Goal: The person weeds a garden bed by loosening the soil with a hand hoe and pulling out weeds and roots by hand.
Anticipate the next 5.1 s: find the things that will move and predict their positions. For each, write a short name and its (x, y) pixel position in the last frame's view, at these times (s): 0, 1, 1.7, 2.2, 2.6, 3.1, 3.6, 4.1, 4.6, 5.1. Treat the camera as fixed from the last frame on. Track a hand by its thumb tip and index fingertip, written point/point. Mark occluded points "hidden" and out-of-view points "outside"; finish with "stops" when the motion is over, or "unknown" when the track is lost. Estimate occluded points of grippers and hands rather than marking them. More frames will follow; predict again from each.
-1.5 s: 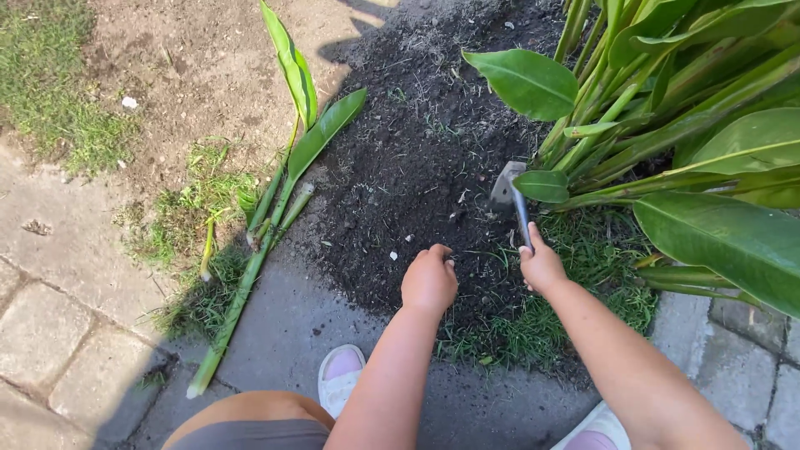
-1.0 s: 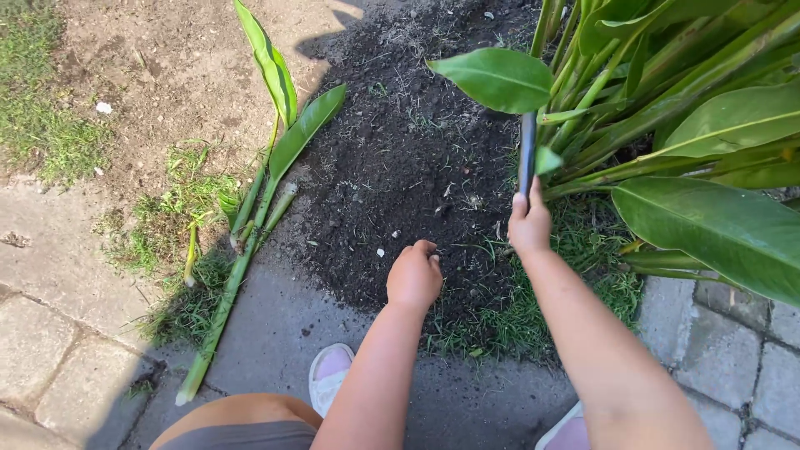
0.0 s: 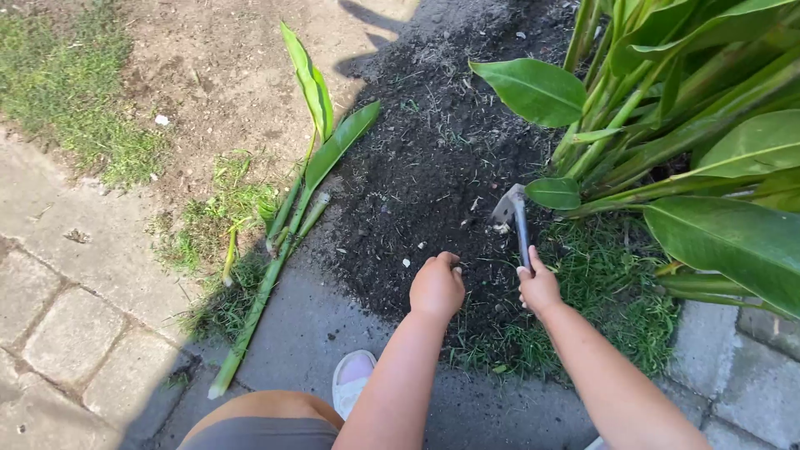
metal hand hoe: (520, 225) (528, 192) (521, 190) (511, 227) (572, 136) (520, 237) (527, 204) (513, 234) (506, 229) (521, 253)
left hand: (456, 270)/(454, 263) (451, 267)/(448, 260) (452, 265)/(450, 258) (454, 264)/(453, 256) (452, 265)/(450, 258) (452, 265)/(452, 258) (451, 265)/(451, 258) (448, 259)/(448, 253) stops
right hand: (518, 269)/(530, 246) (534, 247)/(546, 219) (524, 242)/(540, 214) (511, 279)/(526, 253) (563, 202)/(579, 178) (519, 277)/(532, 258) (516, 258)/(535, 231) (519, 290)/(529, 265) (508, 285)/(519, 260) (520, 306)/(536, 281)

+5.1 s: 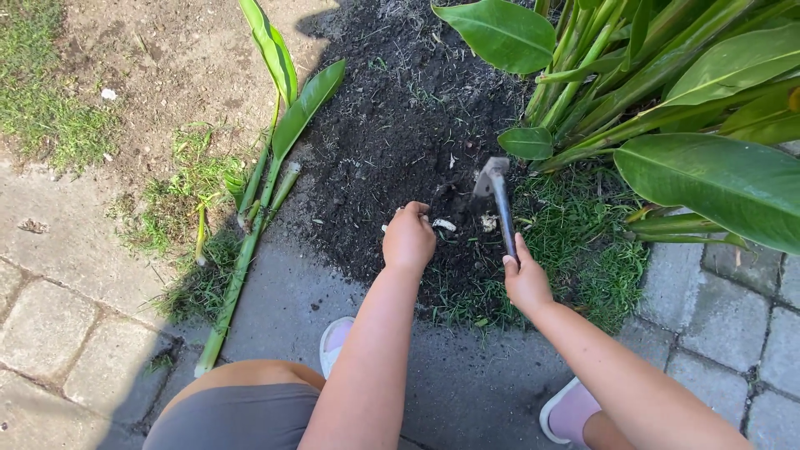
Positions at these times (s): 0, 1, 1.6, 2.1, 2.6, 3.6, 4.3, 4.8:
knobbly pale root chunk: (489, 222) (489, 222) (489, 222) (489, 222) (454, 209) (393, 184) hidden hidden
white root piece: (444, 224) (443, 216) (442, 231) (442, 229) (441, 231) (440, 234) (437, 225) (341, 188)
left hand: (423, 215)/(423, 209) (433, 241)/(431, 234) (438, 239)/(441, 220) (445, 235)/(441, 223) (474, 254)/(471, 237) (395, 204)/(387, 200) (446, 239)/(429, 232) (347, 198)/(339, 199)
right hand: (503, 260)/(519, 233) (512, 251)/(526, 227) (514, 243)/(522, 222) (513, 239)/(522, 218) (515, 238)/(523, 218) (520, 238)/(525, 218) (520, 238)/(525, 218) (516, 238)/(518, 219)

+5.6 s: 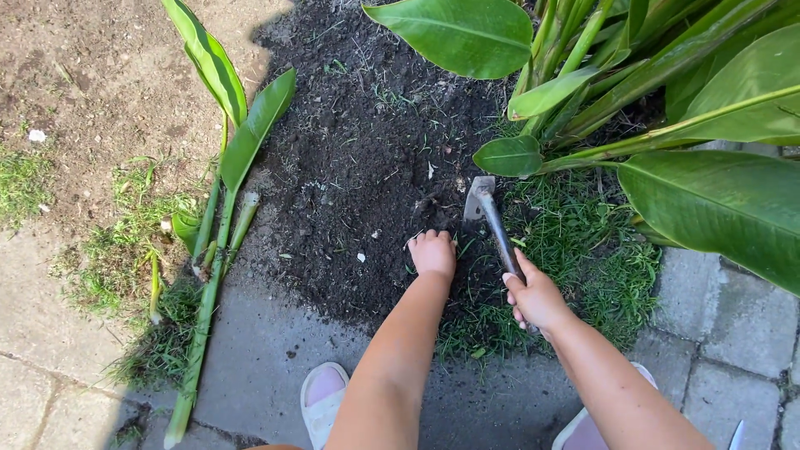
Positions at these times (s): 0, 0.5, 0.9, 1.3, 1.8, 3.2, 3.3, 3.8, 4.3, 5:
metal hand hoe: (495, 225) (506, 206) (474, 230) (464, 246) (538, 234) (516, 238) (518, 240) (513, 242) (519, 246) (516, 231)
small green weed sprig: (448, 236) (449, 222) (282, 210) (285, 165) stops
left hand: (454, 244)/(446, 242) (444, 220)/(442, 220) (311, 213)/(282, 228) (402, 249)/(388, 236) (515, 249)/(518, 228) (499, 291)/(501, 285) (505, 295)/(507, 289) (507, 295)/(509, 288) (508, 299)/(511, 293) (506, 311)/(509, 305)
right hand: (504, 280)/(515, 249) (509, 263)/(517, 225) (494, 292)/(498, 266) (498, 302)/(507, 295) (560, 287)/(561, 276) (546, 284)/(551, 304) (550, 285)/(556, 308) (540, 289)/(552, 307) (543, 295)/(542, 319) (547, 280)/(560, 296)

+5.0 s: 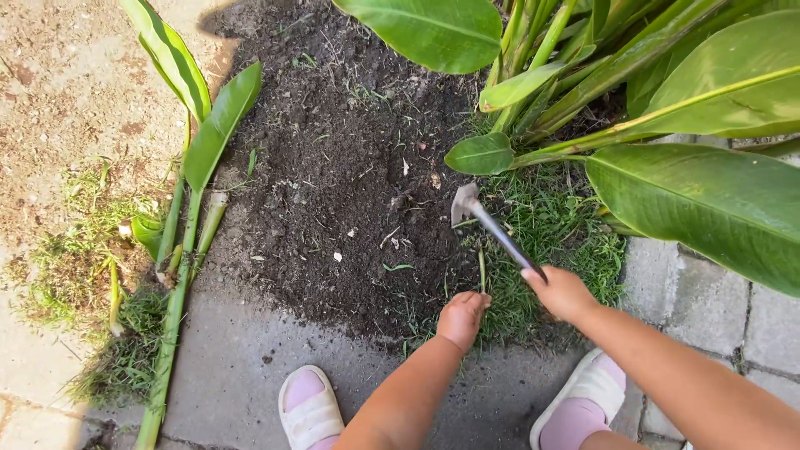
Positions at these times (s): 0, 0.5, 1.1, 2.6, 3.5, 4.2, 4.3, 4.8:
metal hand hoe: (492, 226) (489, 124) (496, 237) (490, 241) (522, 237) (506, 240) (490, 247) (541, 133)
left hand: (484, 306)/(487, 300) (484, 302)/(488, 295) (490, 294)/(489, 272) (491, 303)/(496, 294) (480, 285)/(481, 279) (468, 284)/(470, 280) stops
right hand: (523, 274)/(535, 290) (535, 230)/(527, 245) (522, 287)/(531, 301) (522, 286)/(535, 290) (533, 290)/(538, 306) (519, 291)/(525, 292) (506, 299)/(520, 310) (564, 237)/(551, 256)

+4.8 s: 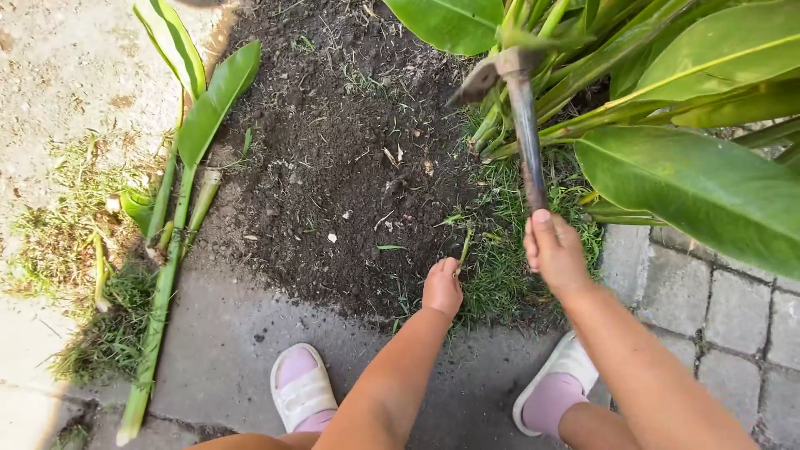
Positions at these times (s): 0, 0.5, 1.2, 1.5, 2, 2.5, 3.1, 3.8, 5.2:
metal hand hoe: (524, 125) (494, 220) (500, 216) (515, 183) (513, 240) (523, 207) (494, 231) (532, 230) (511, 237)
grass clump with green stalk: (466, 241) (466, 238) (467, 246) (463, 244) (473, 250) (465, 241) (453, 239) (480, 216) (415, 205)
left hand: (454, 274)/(458, 267) (451, 265)/(456, 256) (449, 266)/(447, 266) (446, 265)/(446, 265) (463, 259)/(462, 251) (466, 270)/(465, 265) (423, 267)/(423, 264) (446, 237)/(445, 228) (363, 220)/(357, 207)
right hand: (543, 220)/(531, 238) (510, 268)/(514, 289) (511, 253)/(514, 276) (511, 258)/(512, 267) (510, 287)/(506, 307) (512, 265)/(504, 285) (494, 280)/(494, 302) (529, 263)/(513, 285) (508, 260)/(499, 282)

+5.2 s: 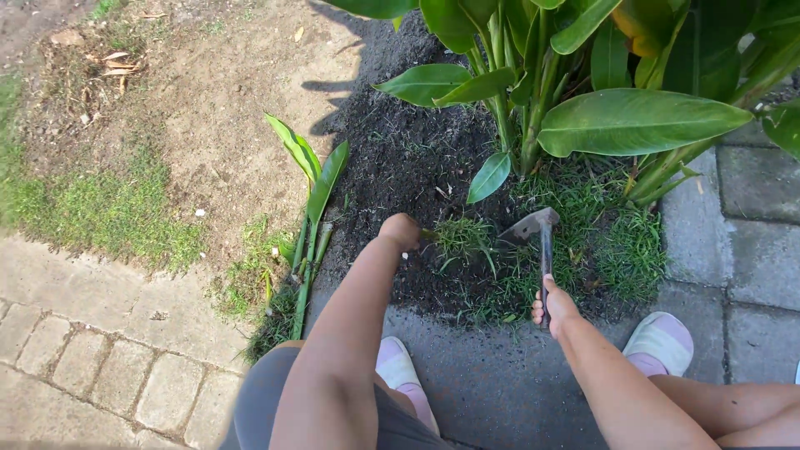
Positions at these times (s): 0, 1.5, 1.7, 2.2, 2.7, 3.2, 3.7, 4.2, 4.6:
metal hand hoe: (546, 252) (537, 226) (552, 228) (509, 256) (450, 299) (496, 238) (469, 209) (482, 215) (472, 241)
grass clump with green stalk: (460, 236) hidden (252, 297) stops
left hand: (414, 246)/(410, 238) (302, 246)/(290, 224) (401, 241)/(387, 216) (432, 226)/(421, 212) (399, 254)/(390, 240) (390, 270)/(381, 254) (386, 274)/(377, 259) (396, 270)/(387, 255) (347, 245)/(336, 238)
right hand: (549, 275)/(542, 296) (573, 267)/(595, 267) (595, 274)/(616, 264) (555, 298)/(581, 295) (490, 306)/(506, 302) (538, 264)/(556, 284) (479, 245)/(485, 256) (502, 249)/(510, 265) (501, 274)/(517, 285)

